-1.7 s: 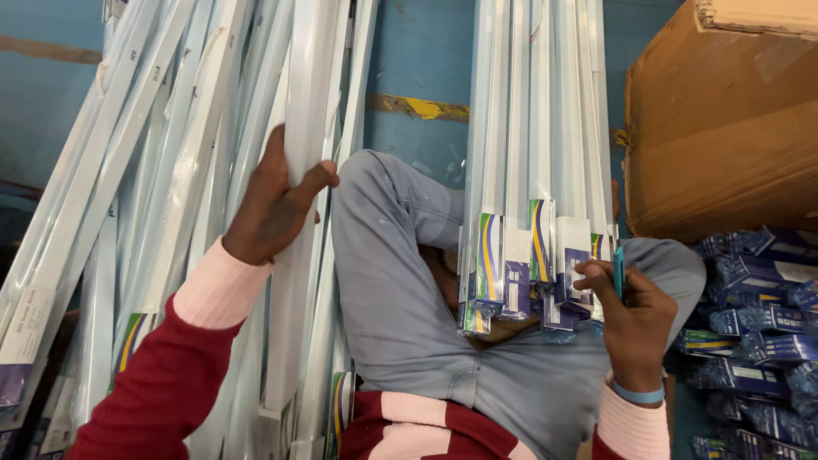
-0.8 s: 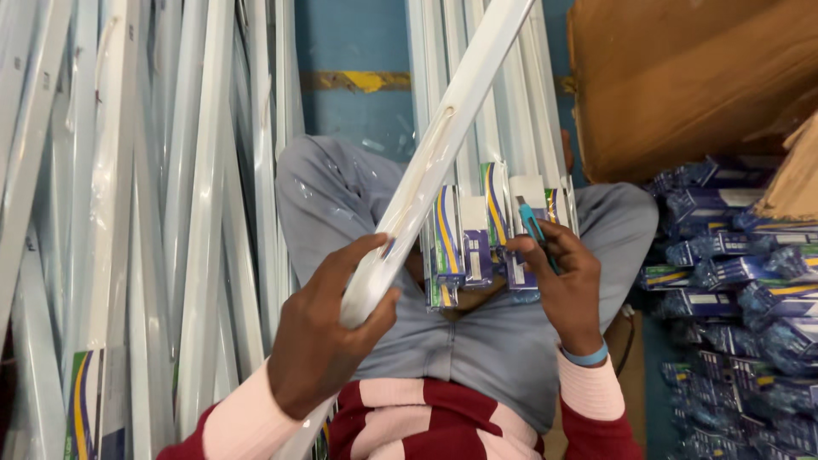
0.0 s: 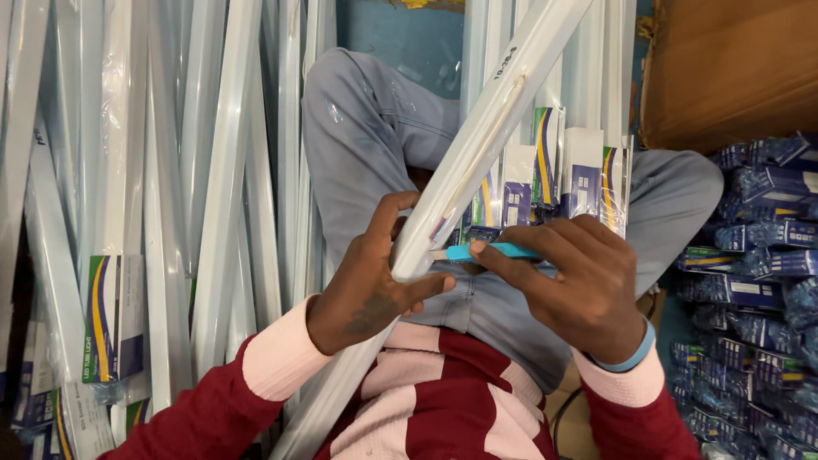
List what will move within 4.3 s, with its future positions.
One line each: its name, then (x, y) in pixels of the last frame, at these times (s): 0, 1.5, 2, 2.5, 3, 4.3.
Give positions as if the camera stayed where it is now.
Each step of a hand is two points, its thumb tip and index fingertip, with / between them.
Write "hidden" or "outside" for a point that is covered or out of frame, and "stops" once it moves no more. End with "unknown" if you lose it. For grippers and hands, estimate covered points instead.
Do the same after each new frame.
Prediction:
teal utility knife: (492, 252) (453, 214) (459, 210) (439, 214) (410, 229) (488, 259)
plastic-wrapped white LED tube light: (450, 192) (433, 176) (433, 179) (430, 181) (427, 190) (436, 196)
left hand: (451, 285)/(427, 202) (403, 224)/(396, 207) (402, 225)/(409, 213) (392, 226)/(389, 221) (373, 173)/(384, 199) (403, 252)/(401, 213)
right hand: (508, 257)/(480, 245) (420, 211)/(462, 161) (418, 214)/(451, 171) (414, 215)/(452, 179) (378, 243)/(412, 210) (481, 262)/(480, 238)

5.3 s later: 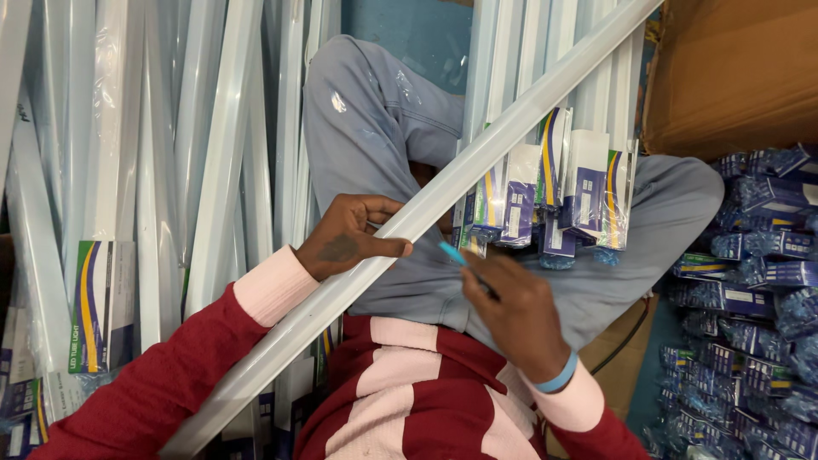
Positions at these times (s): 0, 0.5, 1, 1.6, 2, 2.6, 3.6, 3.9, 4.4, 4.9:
teal utility knife: (465, 266) (482, 221) (481, 222) (473, 204) (498, 185) (464, 224) (529, 188) (543, 198) (545, 193) (489, 211)
plastic-wrapped white LED tube light: (435, 201) (440, 198) (438, 199) (436, 199) (440, 198) (438, 197) (449, 191) (451, 188) (455, 192) (433, 161)
left hand: (409, 249)/(413, 220) (410, 250)/(414, 220) (410, 250)/(413, 219) (410, 252)/(413, 221) (411, 252)/(414, 222) (410, 251)/(416, 221) (413, 245)/(424, 175) (436, 219)/(449, 195) (410, 167)/(367, 105) (390, 230)/(386, 181)
right hand: (464, 273)/(466, 246) (484, 232)/(485, 206) (502, 232)/(477, 212) (489, 211)/(462, 195) (518, 188)/(486, 178) (481, 231)/(455, 218) (541, 194)/(537, 176) (544, 205)/(550, 183) (551, 208)/(552, 189) (499, 224)/(488, 223)

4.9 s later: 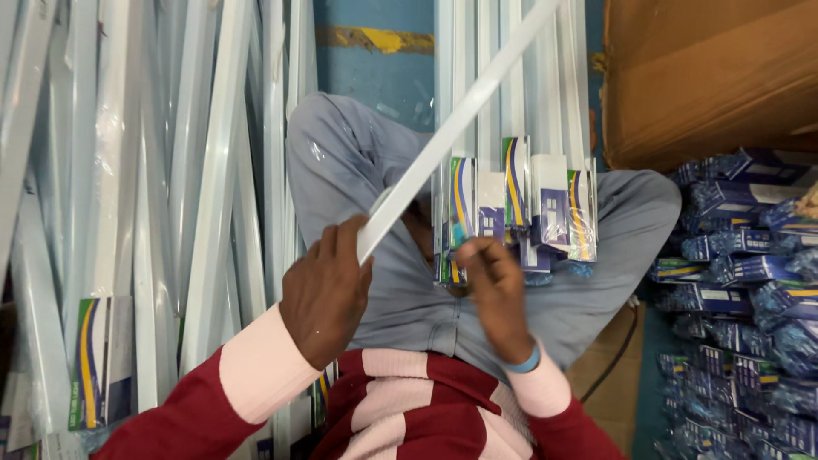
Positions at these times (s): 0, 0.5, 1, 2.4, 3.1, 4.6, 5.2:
teal utility knife: (459, 238) (405, 282) (418, 245) (572, 125) (575, 135) (444, 292) (457, 292)
plastic-wrapped white LED tube light: (399, 198) (412, 177) (420, 42) (528, 122) stops
plastic-wrapped white LED tube light: (213, 179) (213, 179) (213, 179) (277, 75) hidden (411, 261) (405, 267)
left hand: (368, 265)/(360, 221) (403, 227)/(392, 178) outside (288, 137)/(267, 141) (290, 21)/(372, 70) (398, 284)/(413, 273) (416, 300)/(399, 270)
right hand: (468, 248)/(460, 249) (405, 267)/(395, 271) (359, 268)/(376, 203) (546, 128)/(533, 130) (560, 144)/(573, 117) (454, 305)/(450, 282) (466, 302)/(458, 285)

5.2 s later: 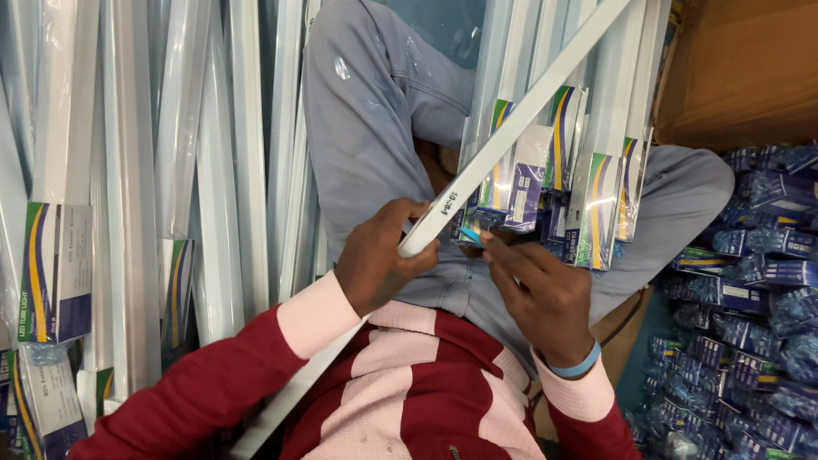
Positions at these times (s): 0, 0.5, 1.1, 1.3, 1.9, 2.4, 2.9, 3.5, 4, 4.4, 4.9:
teal utility knife: (483, 243) (481, 248) (458, 244) (461, 247) (483, 212) (498, 220) (468, 219) (499, 189) (483, 222) (511, 195) (538, 193)
left hand: (433, 245)/(420, 209) (426, 244)/(424, 212) (424, 237)/(425, 217) (425, 236)/(425, 218) (424, 238)/(423, 218) (423, 239)/(423, 221) (425, 240)/(426, 220) (424, 242)/(424, 220) (422, 239)/(423, 220) (420, 240)/(423, 221) (439, 200)/(428, 196)
right hand: (490, 255)/(487, 235) (487, 260)/(485, 239) (464, 261)/(461, 236) (468, 266)/(466, 240) (493, 229)/(491, 206) (505, 232)/(506, 214) (474, 218)/(467, 217) (518, 182)/(501, 184) (485, 221)/(485, 221) (525, 191)/(514, 195) (543, 208)/(542, 194)

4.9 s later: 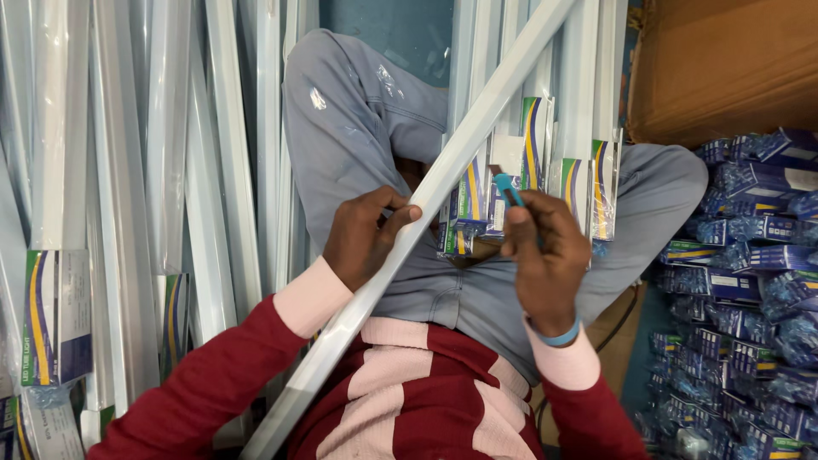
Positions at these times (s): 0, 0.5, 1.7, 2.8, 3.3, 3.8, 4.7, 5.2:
teal utility knife: (510, 194) (457, 220) (562, 141) (485, 214) (511, 204) (438, 259) (511, 207) (486, 207)
plastic-wrapped white LED tube light: (419, 215) (417, 211) (455, 206) (462, 83) (447, 159) (436, 183) (452, 171) (462, 179)
left hand: (420, 209)/(409, 206) (373, 181)/(357, 152) (397, 339)/(414, 297) (431, 176)/(430, 126) (407, 258)/(416, 225) (411, 267)/(413, 209) (408, 258)/(416, 229) (378, 214)/(373, 164)
right hand: (515, 208)/(514, 195) (406, 238)/(439, 229) (486, 168)/(546, 129) (460, 215)/(446, 198) (504, 225)/(510, 198) (447, 278)/(440, 247) (504, 217)/(499, 217) (438, 225)/(470, 227)

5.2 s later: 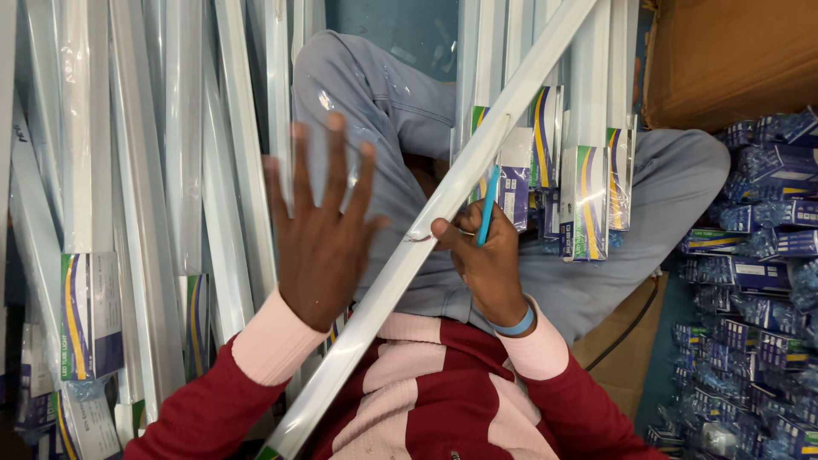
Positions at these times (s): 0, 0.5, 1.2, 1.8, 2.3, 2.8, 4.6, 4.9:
teal utility knife: (488, 204) (485, 202) (479, 200) (422, 253) (704, 188) (660, 144) hidden (577, 191)
plastic-wrapped white LED tube light: (463, 176) (461, 174) (465, 149) (404, 47) outside outside hidden outside
plastic-wrapped white LED tube light: (280, 121) (280, 121) (280, 121) (280, 121) (280, 121) (250, 19) (270, 220) (503, 182)
left hand: (378, 216)/(369, 167) (420, 243)/(416, 229) (417, 204)/(399, 198) (404, 7)/outside (458, 132)/(455, 95) (271, 137)/(268, 132) (385, 273)/(351, 171) (446, 281)/(431, 194)
right hand: (440, 224)/(473, 225) (433, 221)/(470, 225) (423, 224)/(452, 212) (371, 286)/(392, 234) (601, 227)/(667, 196) (599, 193)/(632, 136) unknown

